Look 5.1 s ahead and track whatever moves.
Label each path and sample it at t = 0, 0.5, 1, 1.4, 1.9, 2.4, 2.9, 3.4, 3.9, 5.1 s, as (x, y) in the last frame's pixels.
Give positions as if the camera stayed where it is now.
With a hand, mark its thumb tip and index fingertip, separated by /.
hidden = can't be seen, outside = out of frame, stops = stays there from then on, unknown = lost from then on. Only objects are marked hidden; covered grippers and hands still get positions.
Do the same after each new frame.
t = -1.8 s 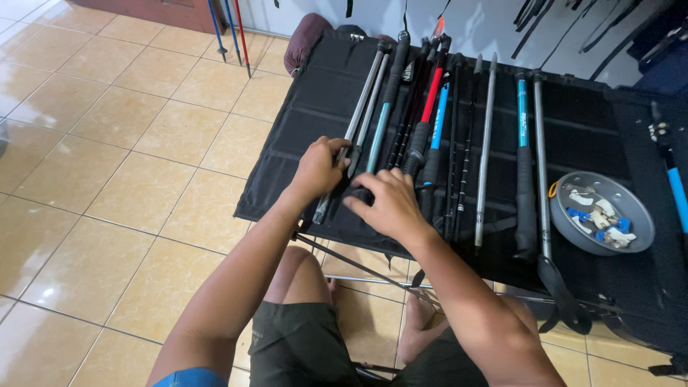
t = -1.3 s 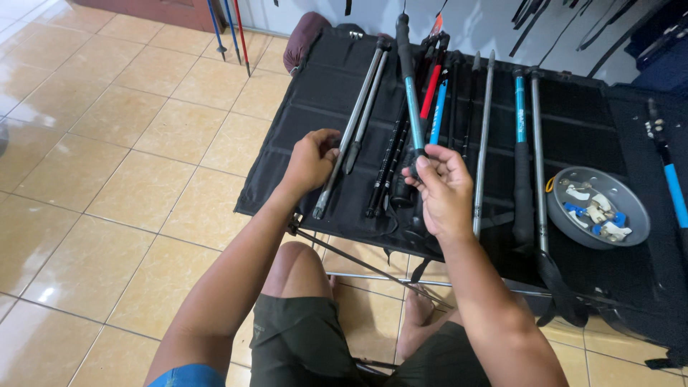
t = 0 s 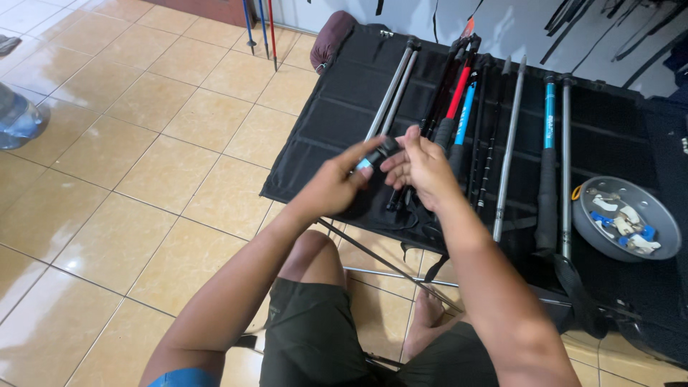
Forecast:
teal trekking pole section with black grip: (312, 220) (299, 233) (306, 234) (313, 235) (322, 237) (303, 249) (302, 251) (303, 250) (305, 250) (320, 255)
silver pole tube with black clamp: (377, 120) (377, 122) (464, 95) (478, 93) (520, 92) (582, 102) (587, 109) (582, 102) (589, 110) (597, 143)
left hand: (371, 172)/(384, 138) (346, 139)/(347, 121) (391, 159)/(394, 150) (423, 158)/(426, 164) (432, 168)/(433, 182) (438, 174)/(439, 182) (439, 170)/(438, 177) (438, 183)/(437, 182) (437, 185)/(436, 181) (450, 216)/(439, 196)
right hand: (412, 125)/(392, 145) (347, 172)/(363, 157) (429, 145)/(429, 140) (437, 158)/(446, 145) (481, 150)/(481, 142) (501, 146)/(505, 141) (503, 147)/(509, 139) (492, 155)/(500, 143) (477, 166)/(485, 156) (597, 131)/(559, 155)

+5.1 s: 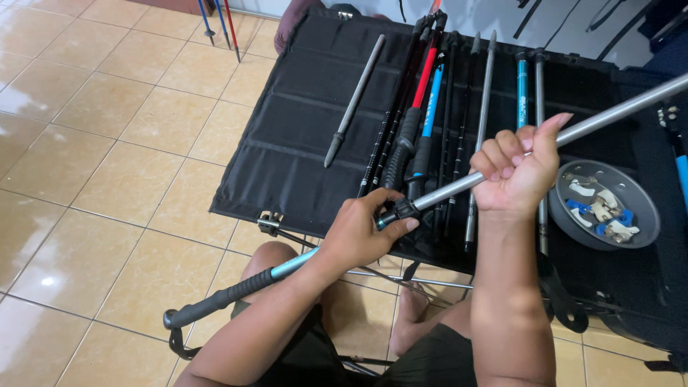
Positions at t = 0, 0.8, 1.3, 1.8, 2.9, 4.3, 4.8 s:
teal trekking pole section with black grip: (279, 271) (273, 275) (270, 271) (271, 272) (277, 271) (339, 283) (332, 286)
silver pole tube with black clamp: (564, 137) (558, 145) (538, 122) (510, 139) (416, 167) (410, 137) (401, 141)
blue clamp lever with bolt: hidden hidden hidden hidden hidden (579, 203) (472, 147)
left hand: (412, 223)/(402, 199) (398, 229)/(371, 232) (393, 214)/(367, 224) (391, 215)/(373, 224) (400, 197)/(384, 199) (400, 161)/(400, 171) (404, 177)/(387, 161)
right hand: (567, 118)/(526, 147) (602, 131)/(548, 142) (536, 137)/(475, 144) (498, 141)/(469, 146) (413, 153)/(415, 142) (588, 207)/(585, 202) (462, 152)/(457, 135)

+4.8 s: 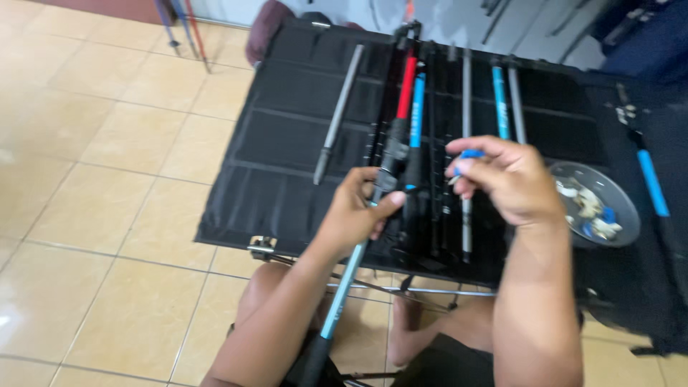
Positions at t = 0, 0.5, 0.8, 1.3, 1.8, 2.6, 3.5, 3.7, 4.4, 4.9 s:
teal trekking pole section with black grip: (334, 312) (334, 317) (332, 318) (329, 318) (329, 318) (326, 320) (316, 323) (317, 318) (335, 312) (343, 310)
blue clamp lever with bolt: (467, 159) (436, 164) (421, 162) (406, 178) (407, 178) (381, 188) (369, 183) (369, 181) (384, 179) (390, 178)
left hand: (401, 193)/(381, 176) (397, 205)/(392, 184) (396, 205)/(388, 179) (395, 208)/(383, 178) (394, 208)/(382, 177) (369, 175)/(379, 185) (358, 170)/(376, 187) (360, 171)/(379, 190) (373, 167)/(386, 179) (377, 167)/(386, 186)
right hand: (458, 165)/(451, 148) (426, 165)/(421, 154) (415, 169)/(414, 163) (399, 187)/(401, 169) (398, 184)/(404, 180) (374, 200)/(381, 186) (379, 191)/(375, 177) (380, 187)/(373, 181) (483, 183)/(484, 172) (575, 201)/(572, 193)

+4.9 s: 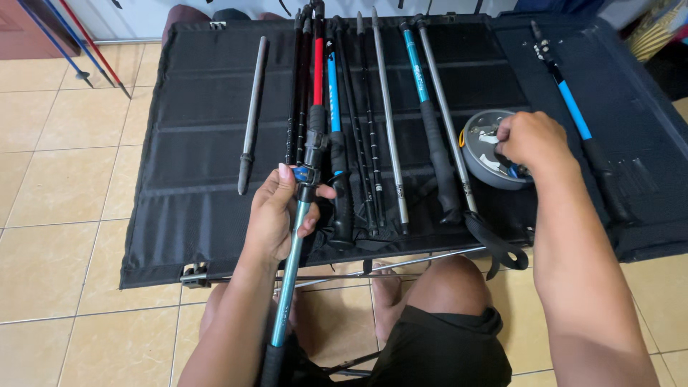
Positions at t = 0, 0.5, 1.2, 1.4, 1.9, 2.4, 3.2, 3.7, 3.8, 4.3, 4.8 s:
teal trekking pole section with black grip: (282, 320) (279, 323) (269, 328) (265, 329) (266, 329) (266, 330) (260, 332) (262, 330) stops
silver pole tube with black clamp: (314, 146) (308, 145) (303, 146) (296, 147) (296, 148) (296, 147) (287, 148) (287, 146) (289, 147) (294, 147) (295, 148)
blue clamp lever with bolt: (302, 173) (298, 172) (293, 176) (287, 178) (285, 179) (286, 179) (278, 180) (280, 178) (282, 179) (287, 179) (271, 177)
left hand: (284, 165)/(301, 182) (279, 164)/(294, 180) (272, 167)/(291, 174) (265, 167)/(286, 174) (268, 172)/(287, 176) (267, 174)/(290, 176) (262, 171)/(284, 175) (263, 173)/(284, 175) (264, 172)/(287, 176) (269, 173)/(284, 175) (270, 172)/(275, 174)
right hand: (501, 148)/(498, 141) (495, 125)/(486, 122) (314, 181)/(312, 164) (305, 185)/(306, 169) (303, 187)/(305, 178) (310, 180)/(308, 176) (306, 179)/(304, 177) (301, 183)/(304, 178) (311, 176)/(307, 177) (306, 172)/(305, 193) (312, 168)/(306, 191)

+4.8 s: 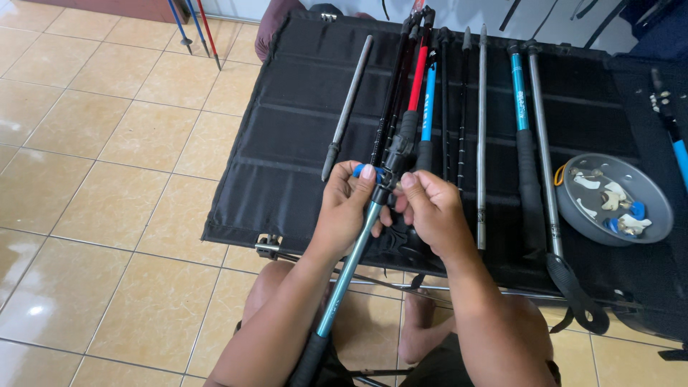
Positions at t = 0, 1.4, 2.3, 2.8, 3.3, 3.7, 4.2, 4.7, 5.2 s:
right hand: (407, 173)/(393, 193) (393, 188)/(399, 179) (394, 187)/(398, 176) stops

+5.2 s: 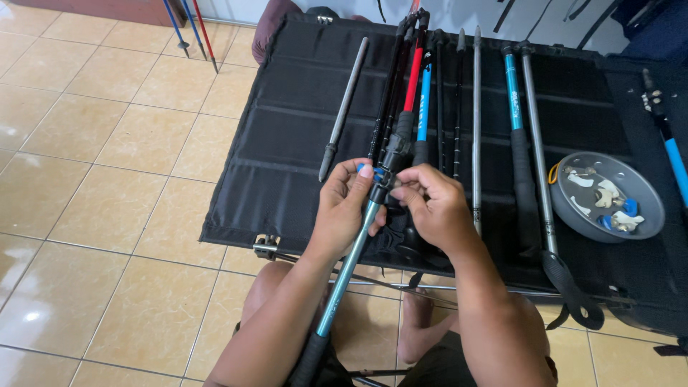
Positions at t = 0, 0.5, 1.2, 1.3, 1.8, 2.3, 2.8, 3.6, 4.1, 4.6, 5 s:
teal trekking pole section with black grip: (330, 313) (330, 313) (331, 313) (331, 314) (331, 314) (331, 315) (331, 318) (350, 336) (345, 333) (347, 325) (346, 323)
silver pole tube with black clamp: (393, 147) (394, 147) (395, 149) (395, 149) (396, 150) (398, 149) (392, 152) (429, 161) (417, 153) (416, 153) (409, 151)
blue clamp lever with bolt: (368, 170) (368, 169) (364, 170) (364, 170) (365, 170) (366, 170) (372, 177) (400, 194) (393, 188) (383, 181) (378, 177)
small thumb nut: (396, 185) (397, 185) (397, 185) (399, 185) (398, 186) (400, 186) (395, 188) hidden hidden (413, 191) (411, 190)
left hand: (367, 167)/(372, 164) (367, 167)/(372, 161) (368, 170)/(367, 162) (370, 168)/(367, 162) (370, 169)/(368, 162) (371, 171)/(369, 163) (355, 166)/(374, 163) (378, 180)/(425, 218) (372, 182)/(404, 193) (388, 180)/(390, 184) (378, 178)/(388, 181)
right hand: (395, 186)/(398, 178) (395, 183)/(395, 183) (402, 176)/(393, 198) (397, 190)/(400, 179) (395, 187)/(397, 179) (405, 183)/(400, 185) (393, 185)/(392, 188) (440, 204)/(379, 172) (424, 190)/(386, 172) (401, 190)/(386, 176) (407, 188)/(406, 193)

